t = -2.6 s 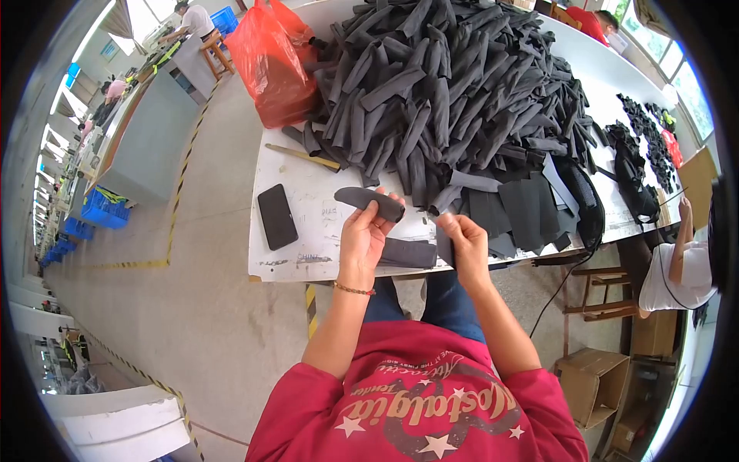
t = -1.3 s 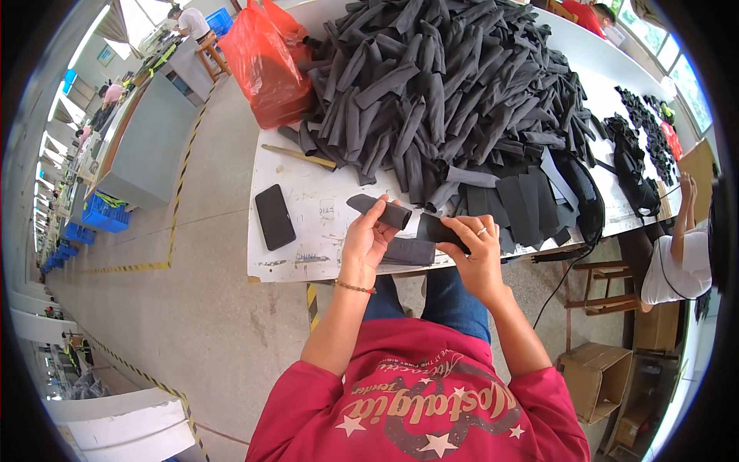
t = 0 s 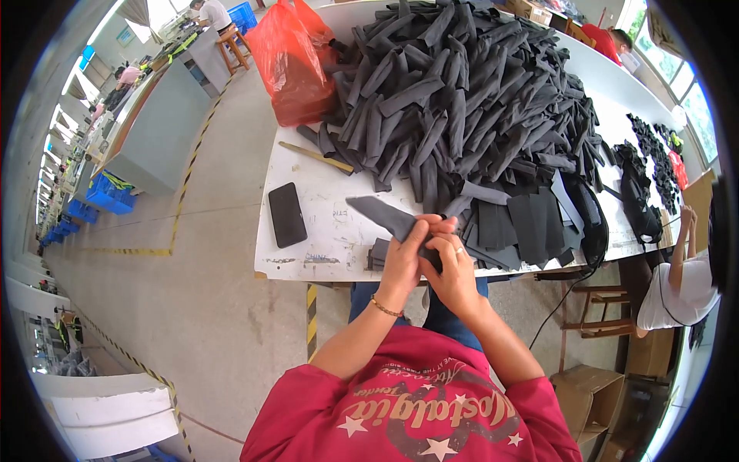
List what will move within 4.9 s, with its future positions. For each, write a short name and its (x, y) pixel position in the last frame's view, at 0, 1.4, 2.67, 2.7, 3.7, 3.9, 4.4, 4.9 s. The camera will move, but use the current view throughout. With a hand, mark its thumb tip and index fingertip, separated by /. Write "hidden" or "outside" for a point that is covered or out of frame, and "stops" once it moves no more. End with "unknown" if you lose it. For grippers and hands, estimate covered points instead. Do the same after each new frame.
gray fabric sleeve: (389, 217) (379, 223) (392, 236) (392, 236) (396, 233) (393, 228) (383, 227) (394, 213)
left hand: (420, 221)/(436, 216) (381, 203)/(400, 197) (374, 201)/(386, 196) (375, 200)/(388, 196) (378, 206)/(394, 199) (374, 205)/(392, 198) (355, 202)/(371, 191) (391, 219)/(395, 216)
right hand: (422, 261)/(433, 243) (442, 260)/(447, 254) (424, 275)/(428, 272) (426, 274)/(429, 271) (429, 263)/(433, 258) (426, 254)/(432, 254) (418, 236)/(412, 241) (428, 259)/(430, 240)

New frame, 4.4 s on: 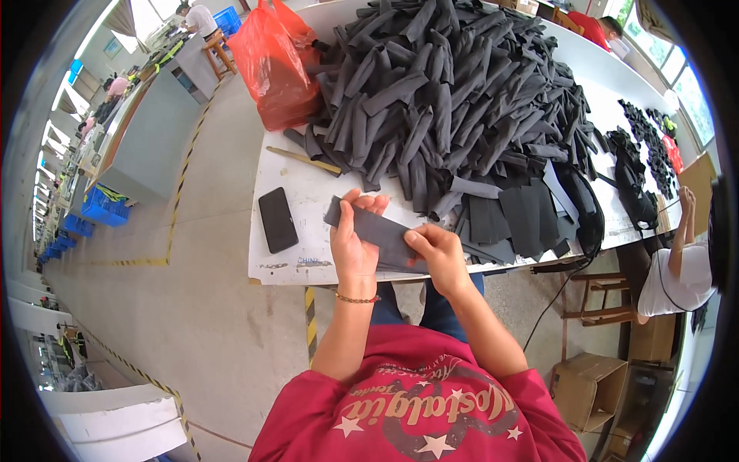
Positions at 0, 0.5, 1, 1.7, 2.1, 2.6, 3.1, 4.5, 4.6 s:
gray fabric sleeve: (372, 228) (382, 213) (401, 203) (407, 211) (400, 238) (405, 256) (401, 256) (399, 248) (399, 248)
left hand: (341, 204)/(358, 192) (380, 219)/(384, 215) (410, 240)/(411, 241) (418, 249)/(424, 255) (392, 220)/(403, 212) (404, 222)/(410, 226) (388, 218)/(396, 222) (392, 263)/(397, 239) (394, 257)/(398, 232)
right hand: (408, 234)/(402, 239) (419, 257)/(420, 238) (425, 237)/(423, 235) (433, 235)/(426, 236) (428, 261)/(424, 256) (412, 245)/(411, 249) (414, 245)/(411, 245) (431, 247)/(437, 234) (460, 216)/(466, 206)

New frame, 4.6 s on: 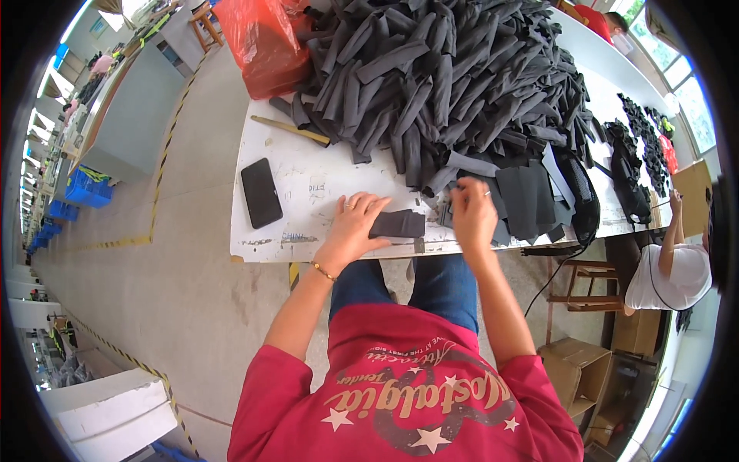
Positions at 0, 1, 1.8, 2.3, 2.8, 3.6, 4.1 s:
gray fabric sleeve: (472, 164) (405, 210) (381, 203) (358, 190) (366, 186) (367, 183) (352, 188)
black flat insert strip: hidden (524, 177) (440, 216) (430, 221) (414, 205) (416, 195) (408, 212)
left hand: (384, 234)/(389, 207) (397, 205)/(396, 181) (387, 201)/(386, 193) (361, 183)/(367, 181) (371, 184)/(375, 179) (387, 188)/(378, 173) (394, 186)/(409, 186)
right hand: (455, 193)/(462, 183) (500, 198)/(513, 189) (444, 234)/(458, 224) (426, 235)/(430, 208) (422, 218)/(422, 200) (422, 209)/(419, 188) (410, 231)/(414, 208)

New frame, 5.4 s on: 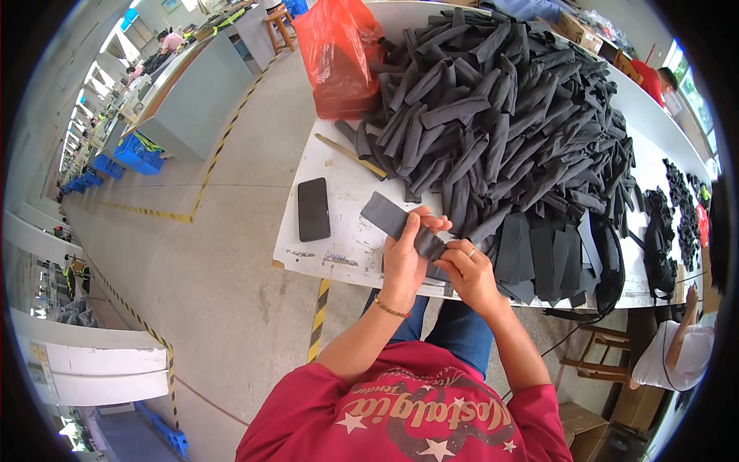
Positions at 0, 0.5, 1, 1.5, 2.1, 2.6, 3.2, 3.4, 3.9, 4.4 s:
gray fabric sleeve: (402, 226) (406, 229) (397, 218) (415, 240) (387, 235) (420, 261) (435, 263) stops
gray fabric sleeve: (490, 225) (490, 225) (490, 225) (490, 225) (490, 225) (490, 225) (485, 228) (485, 228) (426, 225) (406, 222)
black flat insert strip: hidden hidden hidden hidden hidden hidden (561, 242) (559, 242) (499, 243) (461, 266)
left hand: (411, 214)/(426, 209) (418, 220)/(434, 215) (388, 205)/(405, 196) (370, 215)/(376, 209) (359, 212)/(363, 208) (360, 224)/(369, 222) (488, 216)/(479, 217) (487, 218)/(479, 221) (425, 224)/(427, 213) (409, 225)/(410, 220)
right hand: (440, 265)/(446, 258) (439, 262)/(443, 255) (467, 247)/(465, 238) (456, 246)/(455, 250) (446, 250)/(456, 232) (456, 263)/(456, 265) (544, 251)/(557, 249) (540, 254)/(554, 250) (503, 253)/(511, 244) (466, 270)/(476, 253)

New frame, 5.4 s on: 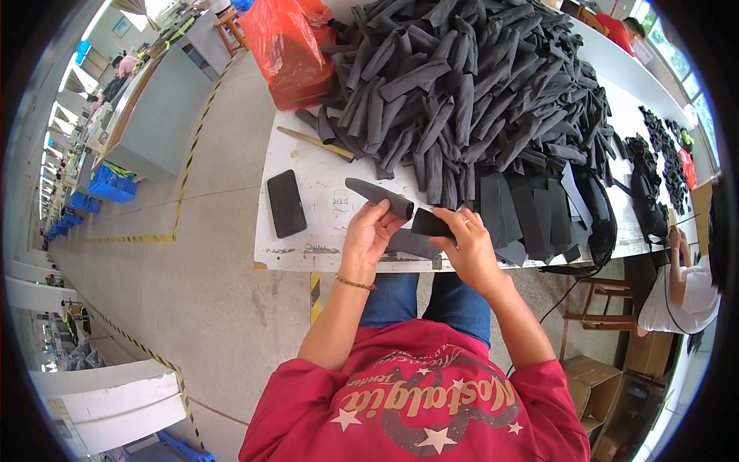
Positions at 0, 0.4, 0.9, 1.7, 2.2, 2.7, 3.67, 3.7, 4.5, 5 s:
gray fabric sleeve: (380, 198) (385, 199) (357, 194) (345, 202) (352, 204) (369, 207) (368, 211) (367, 211) (374, 212) (379, 219)
black flat insert strip: (436, 225) (435, 214) (411, 228) (400, 228) hidden hidden hidden hidden hidden hidden
left hand: (384, 200)/(390, 194) (393, 206)/(396, 193) (402, 199)/(413, 191) (376, 196)/(393, 189) (388, 207)/(409, 203) (372, 186)/(388, 178) (377, 193)/(394, 186) (377, 193)/(394, 186) (373, 195)/(390, 183) (368, 198)/(384, 190)
right hand: (436, 242)/(438, 213) (442, 226)/(439, 211) (410, 243)/(418, 218) (404, 242)/(405, 230) (403, 247)/(407, 237) (423, 239)/(428, 231) (419, 237)/(423, 230) (418, 237)/(423, 230) (425, 218)/(420, 215) (410, 236)/(411, 232)

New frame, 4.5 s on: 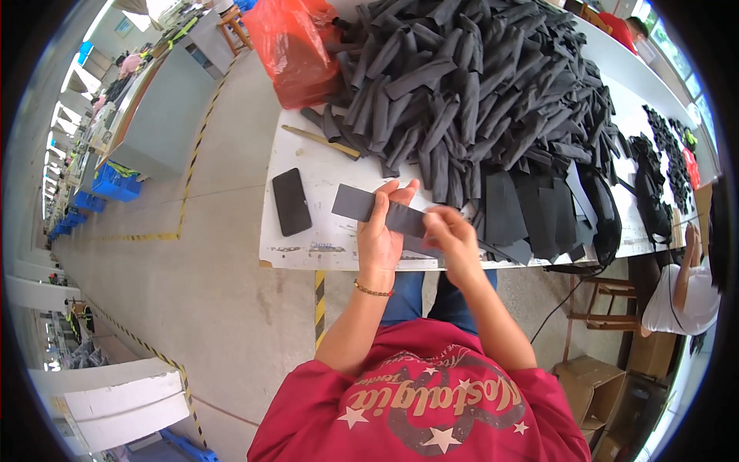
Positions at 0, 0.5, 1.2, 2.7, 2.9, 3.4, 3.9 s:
gray fabric sleeve: (379, 210) (385, 217) (372, 210) (416, 232) stops
gray fabric sleeve: (440, 174) (440, 174) (440, 174) (446, 167) (432, 171) (382, 189) (394, 196)
black flat insert strip: hidden hidden hidden (506, 191) (509, 186) (446, 226) (433, 213)
left hand: (378, 194)/(394, 182) (373, 197)/(389, 189) (361, 190)/(375, 181) (444, 159)/(446, 161) (427, 167)/(429, 163) (382, 180)/(385, 183) (395, 189)/(398, 185)
right hand: (430, 217)/(425, 214) (415, 234)/(415, 230) (412, 223)/(416, 213) (494, 209)/(499, 211) (522, 189)/(525, 175) (444, 240)/(454, 217) (445, 224)/(445, 210)

